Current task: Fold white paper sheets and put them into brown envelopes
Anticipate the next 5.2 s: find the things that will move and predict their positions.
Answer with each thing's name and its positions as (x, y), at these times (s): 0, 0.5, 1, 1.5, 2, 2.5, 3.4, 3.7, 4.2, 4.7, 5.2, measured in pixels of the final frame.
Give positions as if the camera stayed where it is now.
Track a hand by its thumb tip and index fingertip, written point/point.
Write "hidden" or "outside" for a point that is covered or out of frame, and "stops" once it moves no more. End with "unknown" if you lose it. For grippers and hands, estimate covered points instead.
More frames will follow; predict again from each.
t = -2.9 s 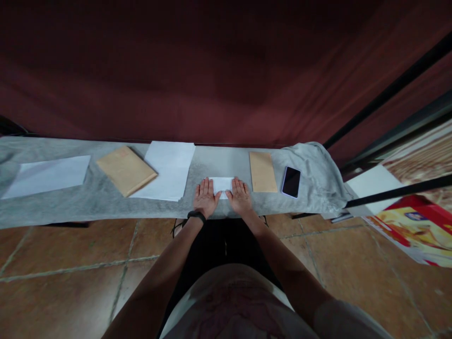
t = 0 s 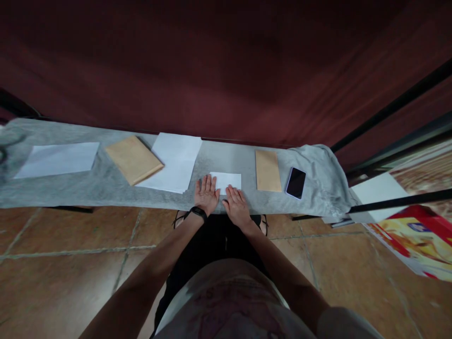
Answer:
folded white paper: (225, 184) (225, 184) (224, 184) (225, 184) (225, 182) (225, 182) (226, 183) (226, 184) (225, 184) (224, 183) (228, 173)
left hand: (218, 190)/(214, 178) (218, 190)/(213, 178) (218, 190)/(212, 178) (220, 191)/(217, 178) (231, 202)/(227, 187) (230, 202)/(227, 188) (232, 189)/(228, 176) (226, 188)/(220, 176) (218, 191)/(212, 179) (214, 187)/(207, 176) (216, 178)/(220, 177)
right hand: (224, 202)/(226, 189) (232, 191)/(234, 179) (230, 194)/(233, 181) (226, 205)/(228, 192) (230, 206)/(232, 193) (234, 207)/(237, 194) (234, 207)/(237, 194) (234, 208)/(236, 194) (234, 207)/(237, 194) (234, 206)/(236, 193) (235, 188)/(231, 185)

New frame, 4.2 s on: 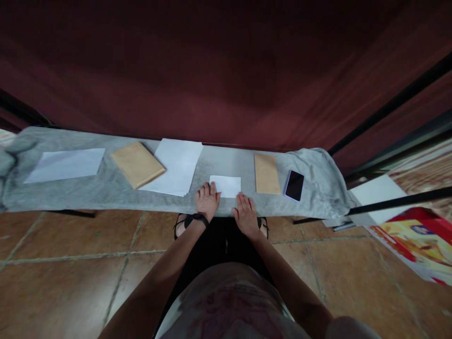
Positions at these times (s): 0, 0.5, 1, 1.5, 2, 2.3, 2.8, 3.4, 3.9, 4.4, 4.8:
folded white paper: (225, 186) (225, 186) (228, 176) (230, 185) stops
left hand: (219, 193)/(213, 182) (215, 190)/(208, 179) (216, 180)/(221, 180) (226, 195)/(219, 182) (221, 194)/(213, 178) (218, 192)/(217, 179) (218, 193)/(221, 182) (231, 211)/(232, 197) (233, 213)/(234, 200) (234, 214)/(234, 200) (230, 205)/(225, 190)
right hand: (234, 210)/(237, 196) (234, 208)/(236, 196) (236, 190)/(231, 188) (239, 187)/(239, 190) (243, 193)/(242, 192) (244, 193)/(244, 193) (244, 195)/(247, 192) (228, 200)/(228, 189) (225, 191)/(223, 184) (227, 192)/(227, 183) (230, 193)/(232, 182)

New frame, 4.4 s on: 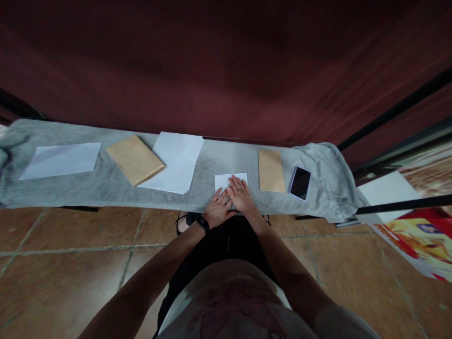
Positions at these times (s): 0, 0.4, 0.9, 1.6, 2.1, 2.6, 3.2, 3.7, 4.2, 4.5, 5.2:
brown envelope: (136, 159) (136, 159) (136, 159) (136, 159) (136, 159) (133, 158) (128, 158) (156, 169) (183, 179) (193, 183) (192, 185)
left hand: (236, 213)/(236, 197) (232, 203)/(227, 187) (233, 189)/(229, 176) (223, 190)/(218, 177) (217, 194)/(216, 183) (146, 174)/(132, 175) (134, 166)/(132, 171) unknown
right hand: (229, 190)/(229, 180) (232, 190)/(234, 179) (235, 190)/(236, 179) (228, 187)/(231, 177) (227, 188)/(232, 177) (227, 188)/(232, 177) (227, 189)/(232, 177) (227, 188)/(232, 177) (224, 184)/(223, 178) (217, 184)/(215, 181) (221, 188)/(218, 186)

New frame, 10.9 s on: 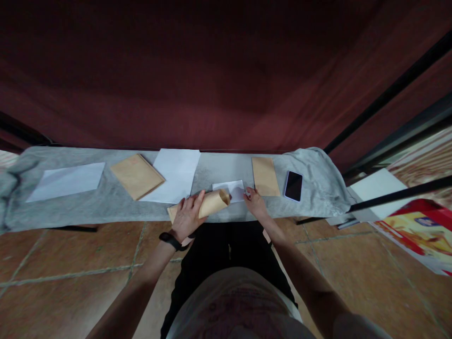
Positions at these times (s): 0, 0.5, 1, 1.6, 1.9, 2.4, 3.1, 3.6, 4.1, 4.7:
folded white paper: (231, 190) (231, 191) (245, 185) (240, 199) (238, 199) (236, 200) (237, 202) (240, 201) hidden hidden
brown envelope: (201, 206) (199, 207) (199, 207) (199, 208) (200, 208) (207, 210) (213, 210) (215, 207) (220, 188) (221, 188)
left hand: (205, 215)/(204, 192) (204, 216)/(201, 193) (204, 217)/(200, 193) (206, 219)/(202, 195) (207, 219)/(204, 195) (215, 223)/(212, 195) (221, 220)/(222, 194) (221, 218)/(224, 194) (215, 206)/(210, 201) (230, 204)/(227, 203)
right hand: (244, 196)/(244, 190) (236, 194)/(242, 191) (257, 191)/(255, 189) (255, 198)/(253, 203) (250, 198)/(250, 204) (237, 199)/(235, 204) (236, 206)/(235, 207) (236, 206)/(235, 205) (239, 196)/(237, 197) (238, 199)/(236, 200)

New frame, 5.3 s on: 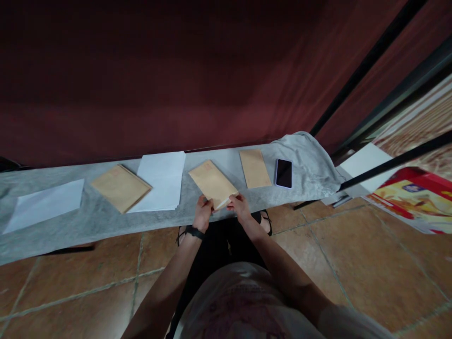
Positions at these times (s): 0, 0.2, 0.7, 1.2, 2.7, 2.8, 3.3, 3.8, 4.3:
left hand: (215, 200)/(211, 196) (219, 203)/(208, 193) (221, 208)/(208, 194) (216, 209)/(212, 198) (222, 204)/(224, 191) (221, 211)/(223, 197) (219, 214)/(223, 201) stops
right hand: (228, 196)/(229, 196) (228, 195)/(229, 197) (228, 199)/(228, 199) (233, 198)/(232, 194) (229, 195)/(221, 192) (224, 196)/(216, 191) (211, 179)/(207, 169) (205, 182)/(202, 172) (202, 198)/(196, 192)

